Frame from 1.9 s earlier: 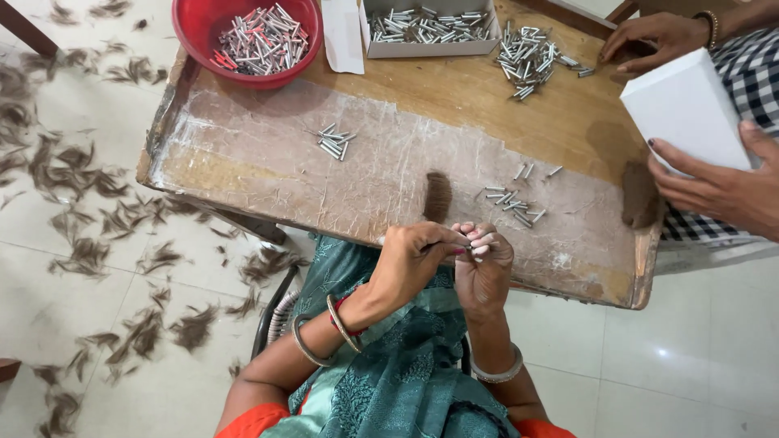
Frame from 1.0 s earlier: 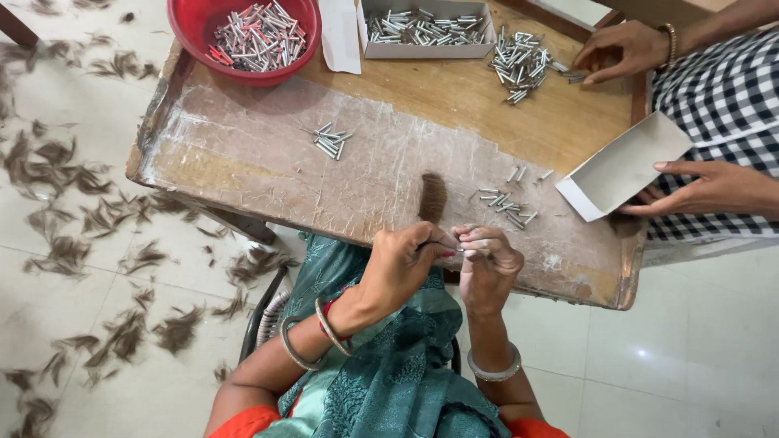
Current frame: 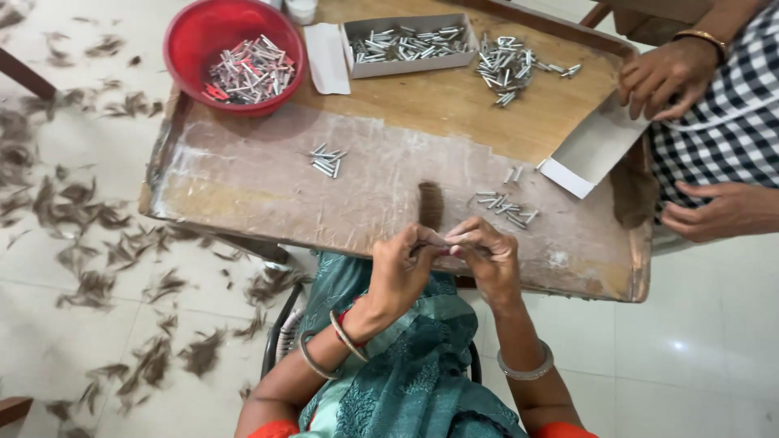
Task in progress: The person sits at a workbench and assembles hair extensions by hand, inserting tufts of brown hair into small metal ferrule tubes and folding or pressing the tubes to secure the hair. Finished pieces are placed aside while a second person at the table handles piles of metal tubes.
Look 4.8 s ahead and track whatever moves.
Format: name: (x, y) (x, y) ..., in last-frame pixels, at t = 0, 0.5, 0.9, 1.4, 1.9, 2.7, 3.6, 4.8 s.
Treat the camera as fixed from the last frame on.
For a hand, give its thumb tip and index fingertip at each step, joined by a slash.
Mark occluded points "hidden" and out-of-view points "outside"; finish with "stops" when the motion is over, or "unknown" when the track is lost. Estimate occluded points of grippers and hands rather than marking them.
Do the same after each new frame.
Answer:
small metal ferrule tube: (446, 247) (445, 242) (443, 244) (354, 200) (341, 202) stops
small tuft of brown hair: (453, 247) (454, 238) (453, 244) (403, 235) (402, 236) (402, 236) (396, 231) (415, 241)
left hand: (438, 244)/(437, 241) (439, 242)/(432, 236) (435, 243)/(427, 237) (346, 213)/(352, 199) (377, 240)/(396, 198) (313, 234)/(342, 182) (323, 230)/(351, 183) (406, 244)/(410, 239)
right hand: (451, 248)/(449, 243) (462, 253)/(465, 213) (462, 243)/(455, 233) (406, 235)/(400, 228) (450, 246)/(430, 200) (413, 257)/(417, 247) (406, 238)/(409, 233) (420, 247)/(415, 240)

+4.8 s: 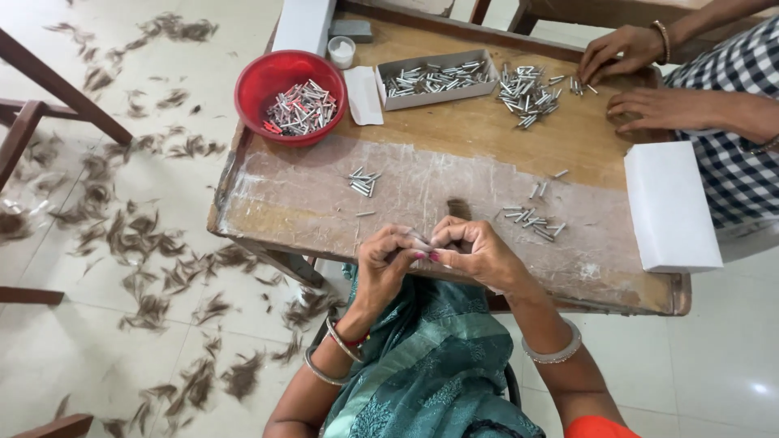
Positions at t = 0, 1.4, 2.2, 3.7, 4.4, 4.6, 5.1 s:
small metal ferrule tube: (364, 214) (364, 214) (434, 242) (440, 261) stops
small tuft of brown hair: (430, 252) (447, 244) (477, 251) (451, 258) (464, 265) (462, 265) (458, 268)
left hand: (423, 256)/(426, 252) (443, 245)/(450, 243) (415, 248)/(412, 242) (446, 258)/(453, 261) (441, 269)/(452, 261) stops
right hand: (435, 258)/(431, 252) (452, 241)/(453, 241) (473, 259)/(472, 264) (455, 260)/(456, 256) (475, 267)/(476, 266) (476, 267)/(474, 269) (464, 267)/(467, 269)

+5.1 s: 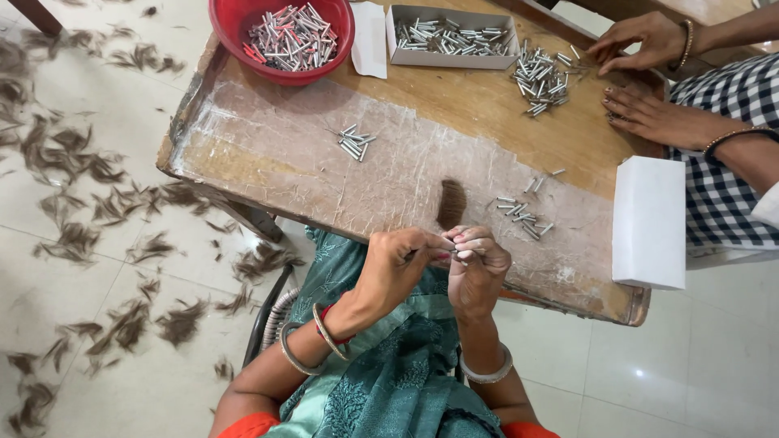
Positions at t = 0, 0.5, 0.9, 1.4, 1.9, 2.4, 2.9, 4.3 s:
small metal ferrule tube: (448, 251) (442, 248) (446, 242) (442, 232) (448, 237) (449, 235) (453, 237) (490, 264)
small tuft of brown hair: (455, 251) (449, 247) (452, 242) (451, 231) (453, 237) (456, 234) (459, 237) (498, 267)
left hand: (432, 250)/(446, 245) (432, 246)/(436, 243) (434, 240)/(434, 238) (429, 231)/(422, 226) (432, 236)/(423, 230) (439, 233)/(426, 228) (433, 235)/(425, 230) (475, 260)/(473, 249)
right hand: (460, 250)/(462, 251) (452, 243)/(448, 244) (450, 243)/(448, 241) (456, 245)/(464, 209) (480, 249)/(456, 233) (467, 243)/(454, 224) (470, 246)/(469, 229) (625, 400)/(617, 379)

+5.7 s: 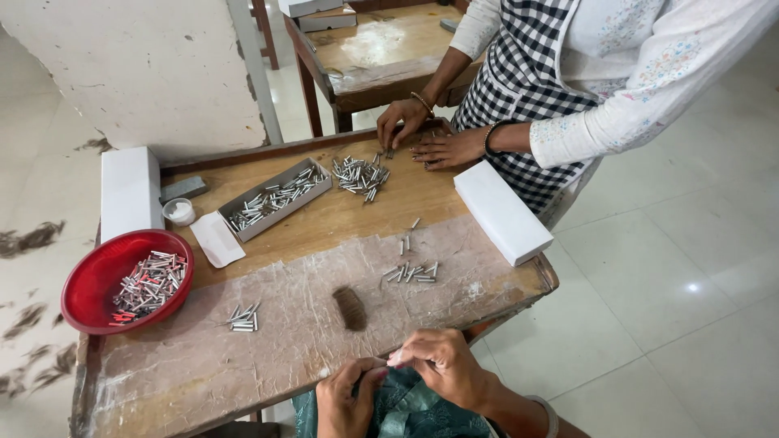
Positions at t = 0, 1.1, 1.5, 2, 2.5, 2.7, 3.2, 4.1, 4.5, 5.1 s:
small metal ferrule tube: (387, 364) (395, 389) (404, 366) hidden hidden hidden hidden hidden hidden hidden
small tuft of brown hair: hidden (400, 387) (412, 361) hidden hidden hidden hidden hidden hidden hidden
flat bundle of brown hair: (351, 308) (351, 308) (351, 308) (351, 308) (324, 315) (327, 314) (327, 314) (320, 322) (316, 309) (316, 309)
left hand: (379, 370)/(380, 365) (384, 391)/(393, 392) (384, 391)/(386, 384) (277, 343)/(291, 297) (274, 349)/(289, 303) (249, 367)/(265, 317) (253, 362)/(271, 311) (254, 350)/(277, 307) (308, 336)/(307, 315) (338, 346)/(331, 334)
right hand: (401, 364)/(391, 361) (405, 382)/(403, 381) (415, 358)/(413, 352) (383, 294)/(358, 272) (362, 315)/(348, 288) (367, 356)/(361, 351) (355, 340)/(350, 331) (341, 339)/(338, 328) (337, 338)/(341, 333) (342, 342)/(338, 333)

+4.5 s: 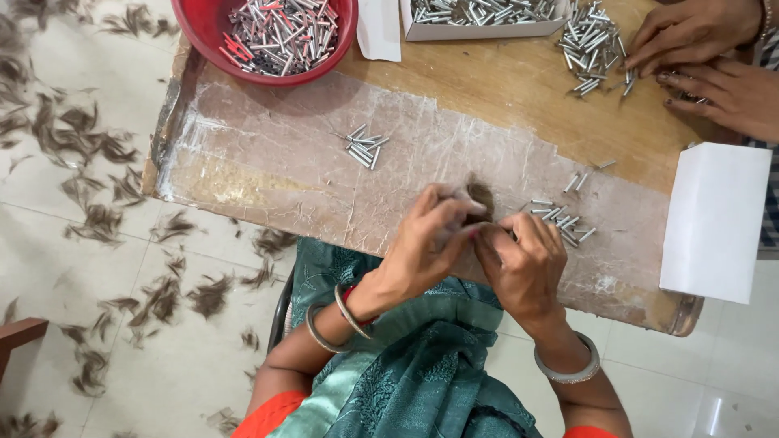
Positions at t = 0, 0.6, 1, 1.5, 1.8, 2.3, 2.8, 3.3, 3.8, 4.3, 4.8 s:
small tuft of brown hair: (477, 224) (473, 232) (491, 265) (489, 255) (482, 225) (484, 220) (502, 240) (550, 226) (514, 220) (499, 235) (509, 232)
small metal ferrule tube: hidden hidden hidden hidden hidden hidden hidden hidden (431, 148) (505, 250) (509, 233)
left hand: (464, 222)/(469, 193) (468, 240)/(472, 224) (482, 277)/(498, 243) (481, 258)/(484, 250) (469, 226)/(468, 224) (472, 218)/(471, 220) (489, 234)/(500, 237) (365, 115)/(370, 112) (420, 161)/(423, 151) (482, 275)/(507, 259) (501, 237)/(511, 236)
right hand: (477, 234)/(486, 233) (483, 245)/(489, 235) (502, 272)/(498, 262) (496, 260)/(493, 255) (493, 231)/(488, 214) (546, 239)/(537, 231) (514, 241)/(514, 246) (561, 223)/(560, 224) (534, 222)/(529, 222) (502, 247)/(497, 233) (513, 245)/(509, 226)

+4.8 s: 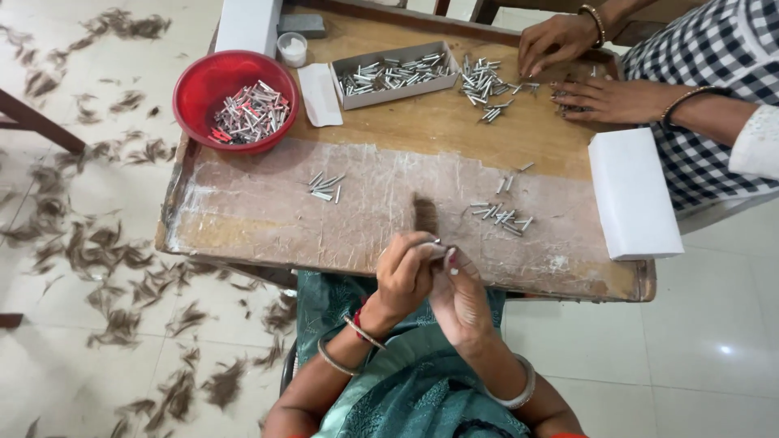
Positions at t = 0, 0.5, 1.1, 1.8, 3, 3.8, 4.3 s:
small tuft of brown hair: (446, 249) (437, 251) (447, 258) (445, 266) (429, 253) (419, 250) (419, 252)
small metal ferrule tube: (437, 245) (437, 253) (433, 261) (433, 268) (422, 254) (413, 250) (413, 255)
left hand: (433, 250)/(437, 246) (432, 250)/(437, 255) (427, 265)/(435, 254) (420, 267)/(430, 262) (421, 257)/(417, 252) (410, 252)/(405, 248) (412, 254)/(404, 251)
right hand: (450, 259)/(446, 245) (440, 254)/(442, 251) (459, 261)/(459, 260) (452, 268)/(455, 266) (429, 258)/(428, 253) (439, 262)/(412, 254) (436, 261)/(416, 255)

